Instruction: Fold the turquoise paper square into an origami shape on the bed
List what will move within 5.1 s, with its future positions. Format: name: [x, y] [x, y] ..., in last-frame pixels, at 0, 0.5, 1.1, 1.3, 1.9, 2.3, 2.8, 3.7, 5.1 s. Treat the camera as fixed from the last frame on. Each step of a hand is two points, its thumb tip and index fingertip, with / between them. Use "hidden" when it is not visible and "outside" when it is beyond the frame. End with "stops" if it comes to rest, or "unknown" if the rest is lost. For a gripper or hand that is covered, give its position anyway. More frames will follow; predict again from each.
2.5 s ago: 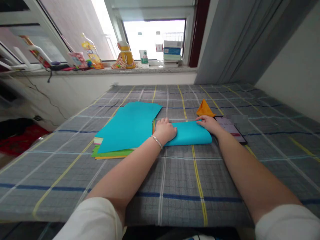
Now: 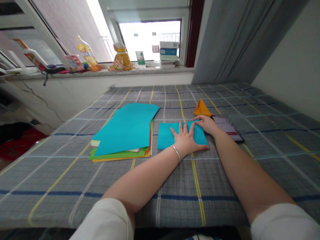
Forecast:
folded turquoise paper sheet: [182, 133] [183, 133] [184, 135] [184, 135] [181, 131] [182, 130] [182, 127] stops
left hand: [210, 148]/[194, 123] [201, 144]/[188, 127] [182, 152]/[179, 131] [182, 152]/[185, 141] [183, 145]/[179, 145] [183, 143]/[180, 142] [183, 137]/[181, 138] [179, 134]/[177, 136] [181, 137]/[179, 138]
right hand: [194, 123]/[193, 121] [194, 123]/[193, 121] [196, 124]/[194, 119] [196, 128]/[195, 119] [188, 139]/[185, 139] [187, 142]/[185, 141] [187, 136]/[185, 139] [198, 132]/[197, 131] [185, 137]/[186, 140]

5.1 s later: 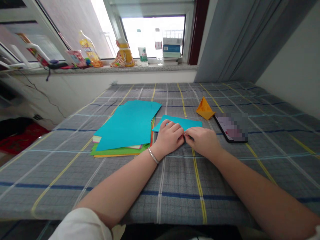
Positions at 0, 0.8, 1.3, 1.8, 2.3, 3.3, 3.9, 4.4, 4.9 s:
folded turquoise paper sheet: [182, 125] [185, 127] [187, 127] [188, 127] [188, 130] [182, 129] [186, 134] [187, 133] [186, 131]
left hand: [183, 135]/[181, 136] [170, 134]/[172, 134] [167, 133]/[168, 132] [158, 127]/[159, 128] [170, 135]/[169, 135] [164, 125]/[169, 120] [181, 130]/[183, 129] [181, 128]/[180, 125] [172, 123]/[171, 116]
right hand: [187, 135]/[188, 138] [193, 137]/[192, 139] [197, 136]/[196, 138] [202, 135]/[200, 136] [197, 145]/[187, 140] [197, 135]/[191, 134] [191, 129]/[193, 130] [193, 128]/[194, 123] [196, 123]/[200, 115]

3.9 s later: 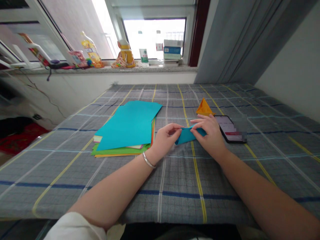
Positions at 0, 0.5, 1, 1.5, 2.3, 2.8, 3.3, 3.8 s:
folded turquoise paper sheet: [186, 135] [187, 134] [186, 132] [186, 133] [186, 133] [185, 137] [189, 147] [190, 148]
left hand: [182, 130]/[184, 130] [181, 128]/[181, 125] [173, 123]/[172, 117] [171, 122]/[168, 114] [170, 122]/[170, 119] [171, 124]/[171, 121] [176, 133]/[177, 130] [177, 133]/[175, 129]
right hand: [192, 129]/[193, 131] [193, 128]/[194, 124] [196, 124]/[200, 116] [196, 125]/[197, 122] [197, 124]/[198, 121] [195, 127]/[195, 128] [188, 138]/[186, 137] [183, 135]/[183, 136]

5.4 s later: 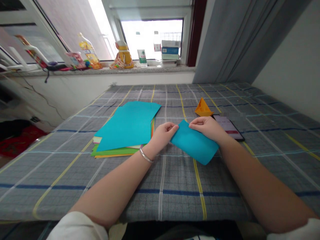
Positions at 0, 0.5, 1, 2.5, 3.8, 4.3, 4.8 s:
folded turquoise paper sheet: [194, 143] [186, 136] [181, 129] [183, 135] stops
left hand: [179, 126]/[177, 131] [171, 122]/[172, 126] [166, 120]/[167, 117] [167, 128]/[168, 129] [181, 137]/[176, 131] [183, 139]/[176, 127] [186, 142]/[179, 128]
right hand: [189, 127]/[189, 128] [190, 132]/[190, 128] [192, 126]/[193, 122] [190, 127]/[187, 125] [192, 128]/[188, 126] [192, 127]/[188, 127] [192, 125]/[189, 124]

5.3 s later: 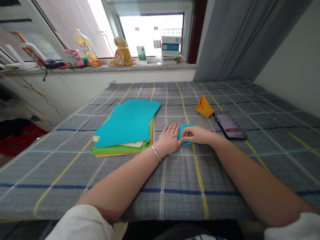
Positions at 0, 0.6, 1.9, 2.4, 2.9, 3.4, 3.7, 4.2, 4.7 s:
folded turquoise paper sheet: [182, 135] [183, 135] [183, 136] [182, 135] [183, 128] [183, 127] [183, 126] stops
left hand: [184, 139]/[179, 127] [185, 141]/[179, 127] [164, 147]/[168, 129] [176, 148]/[181, 129] [183, 135]/[181, 135] [180, 132]/[180, 133] [176, 128]/[174, 130] [174, 126]/[173, 127] [180, 131]/[180, 132]
right hand: [182, 140]/[183, 139] [185, 147]/[192, 142] [203, 146]/[210, 143] [191, 148]/[189, 142] [186, 134]/[185, 135] [190, 130]/[187, 130] [197, 126]/[193, 125] [193, 125]/[191, 122] [186, 133]/[180, 133]

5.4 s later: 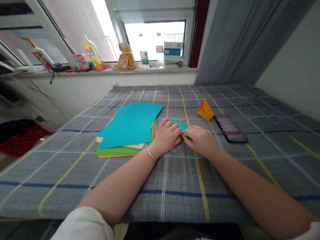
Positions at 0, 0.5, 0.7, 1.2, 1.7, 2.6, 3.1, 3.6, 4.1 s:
left hand: [180, 134]/[178, 135] [173, 132]/[175, 133] [172, 131]/[173, 132] [180, 134]/[179, 136] [169, 129]/[170, 130] [166, 131]/[167, 131] [180, 135]/[176, 134] [177, 131]/[174, 131] [173, 129]/[172, 129]
right hand: [185, 136]/[184, 139] [189, 136]/[186, 138] [190, 134]/[188, 136] [185, 136]/[185, 138] [192, 135]/[190, 137] [196, 136]/[195, 138] [196, 133]/[194, 134] [196, 129]/[193, 130] [196, 123]/[193, 126]

